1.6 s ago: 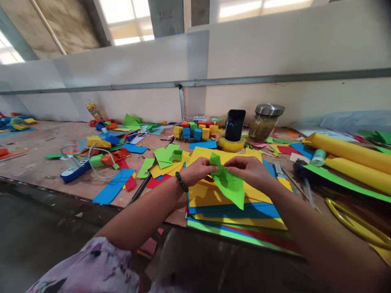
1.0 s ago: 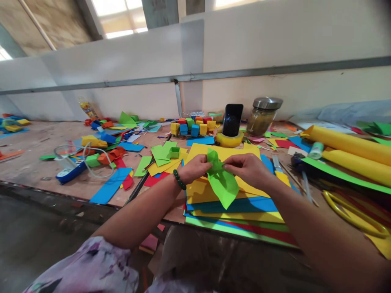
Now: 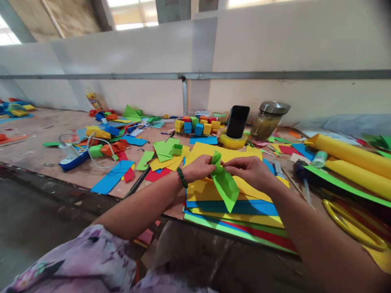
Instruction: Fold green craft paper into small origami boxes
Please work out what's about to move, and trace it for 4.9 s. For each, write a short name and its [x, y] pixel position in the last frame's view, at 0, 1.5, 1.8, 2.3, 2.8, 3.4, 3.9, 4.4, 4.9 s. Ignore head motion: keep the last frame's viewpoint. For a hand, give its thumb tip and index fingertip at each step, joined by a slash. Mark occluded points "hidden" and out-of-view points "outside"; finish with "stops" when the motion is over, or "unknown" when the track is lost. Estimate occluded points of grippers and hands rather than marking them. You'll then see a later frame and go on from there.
creased green origami paper: [224, 181] [220, 178] [221, 177] [226, 178] [227, 180] [228, 181] [226, 180] [223, 179] [218, 176]
left hand: [216, 170]/[224, 171] [218, 165]/[221, 167] [218, 164]/[222, 166] [218, 165]/[223, 167] [215, 166]/[221, 168] [216, 166]/[225, 168] [216, 167]/[226, 163] [218, 168]/[226, 164] [221, 165]/[222, 163]
right hand: [225, 168]/[222, 169] [228, 156]/[227, 163] [228, 156]/[228, 163] [226, 165]/[225, 166] [228, 165]/[226, 168] [227, 165]/[226, 167] [228, 164]/[227, 167] [226, 167]/[226, 169] [225, 166]/[226, 169]

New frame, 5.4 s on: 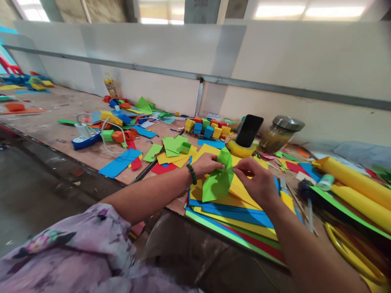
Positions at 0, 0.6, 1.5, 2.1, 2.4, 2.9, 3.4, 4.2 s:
creased green origami paper: [220, 177] [220, 179] [220, 178] [219, 180] [225, 177] [225, 174] [230, 176] [223, 175]
left hand: [225, 168]/[227, 165] [224, 170]/[228, 169] [228, 173]/[230, 168] [228, 176]/[230, 166] [232, 165]/[231, 164] [234, 164]/[233, 164] [234, 159]/[230, 165] [222, 167]/[230, 165]
right hand: [234, 169]/[237, 169] [233, 175]/[228, 173] [232, 173]/[239, 168] [233, 175]/[230, 172] [236, 170]/[240, 157] [239, 165]/[244, 157] [240, 164]/[245, 157] [235, 166]/[239, 162]

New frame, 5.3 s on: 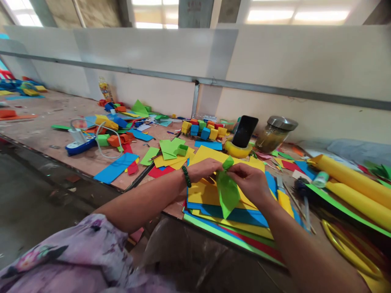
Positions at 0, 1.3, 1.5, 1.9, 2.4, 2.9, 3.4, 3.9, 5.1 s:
creased green origami paper: [227, 188] [218, 180] [219, 183] [221, 178] [225, 188] [233, 184] [226, 186] [224, 181] [225, 180]
left hand: [224, 172]/[226, 175] [221, 170]/[224, 173] [221, 173]/[223, 178] [222, 168]/[225, 167] [223, 175]/[224, 178] [225, 153]/[227, 172] [224, 177]/[228, 178] [222, 170]/[223, 173] [226, 168]/[232, 169]
right hand: [228, 172]/[227, 173] [229, 172]/[230, 171] [228, 173]/[228, 171] [234, 164]/[234, 164] [229, 175]/[228, 176] [235, 174]/[237, 177] [232, 175]/[235, 177] [231, 173]/[236, 169] [231, 171]/[232, 172]

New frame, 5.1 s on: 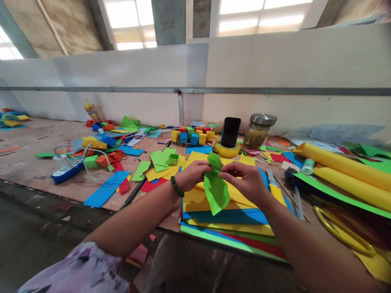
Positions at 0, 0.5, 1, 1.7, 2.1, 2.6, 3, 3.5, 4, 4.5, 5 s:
creased green origami paper: [216, 184] [221, 180] [219, 178] [220, 179] [218, 187] [222, 190] [216, 185] [218, 190] [216, 189] [213, 190] [217, 191]
left hand: [215, 172]/[221, 172] [215, 170]/[217, 172] [212, 169]/[214, 173] [214, 167]/[216, 170] [212, 171]/[214, 177] [214, 176]/[218, 180] [213, 172]/[216, 176] [218, 178]/[220, 180] [217, 177]/[220, 177] [217, 179]/[220, 179] [219, 180]/[220, 181]
right hand: [219, 174]/[221, 174] [227, 167]/[230, 173] [223, 171]/[224, 173] [222, 170]/[224, 171] [220, 174]/[219, 175] [221, 174]/[219, 174] [222, 170]/[222, 166] [220, 178]/[220, 179] [219, 176]/[224, 178] [219, 177]/[218, 174] [219, 177]/[219, 177]

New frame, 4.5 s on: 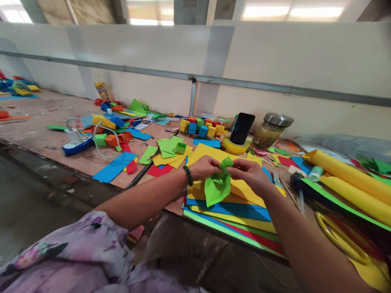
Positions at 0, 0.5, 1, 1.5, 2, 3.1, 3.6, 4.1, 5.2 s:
creased green origami paper: [219, 182] [222, 184] [220, 189] [220, 191] [223, 192] [221, 177] [243, 160] [224, 153] [226, 161]
left hand: [224, 173]/[226, 173] [226, 173]/[226, 175] [219, 176]/[225, 174] [222, 179]/[228, 169] [229, 174]/[227, 160] [225, 152]/[236, 173] [229, 163]/[232, 163] [223, 161]/[221, 166] [216, 167]/[216, 168]
right hand: [227, 170]/[226, 168] [227, 171]/[227, 171] [224, 175]/[226, 175] [229, 175]/[223, 176] [232, 174]/[227, 173] [233, 172]/[228, 170] [239, 157]/[238, 160] [224, 160]/[227, 168] [228, 167]/[230, 161]

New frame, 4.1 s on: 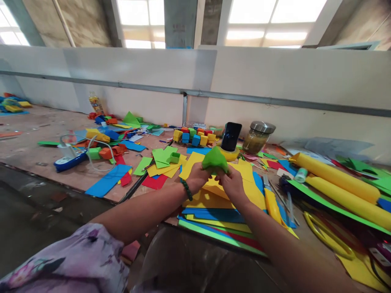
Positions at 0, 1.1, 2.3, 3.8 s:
creased green origami paper: [215, 160] [217, 168] [220, 181] [226, 192]
left hand: [214, 168]/[213, 173] [208, 174]/[209, 175] [213, 177]/[218, 180] [217, 182]/[225, 177]
right hand: [215, 167]/[218, 174] [218, 174]/[220, 167] [226, 181]/[228, 179] [221, 184]/[223, 182]

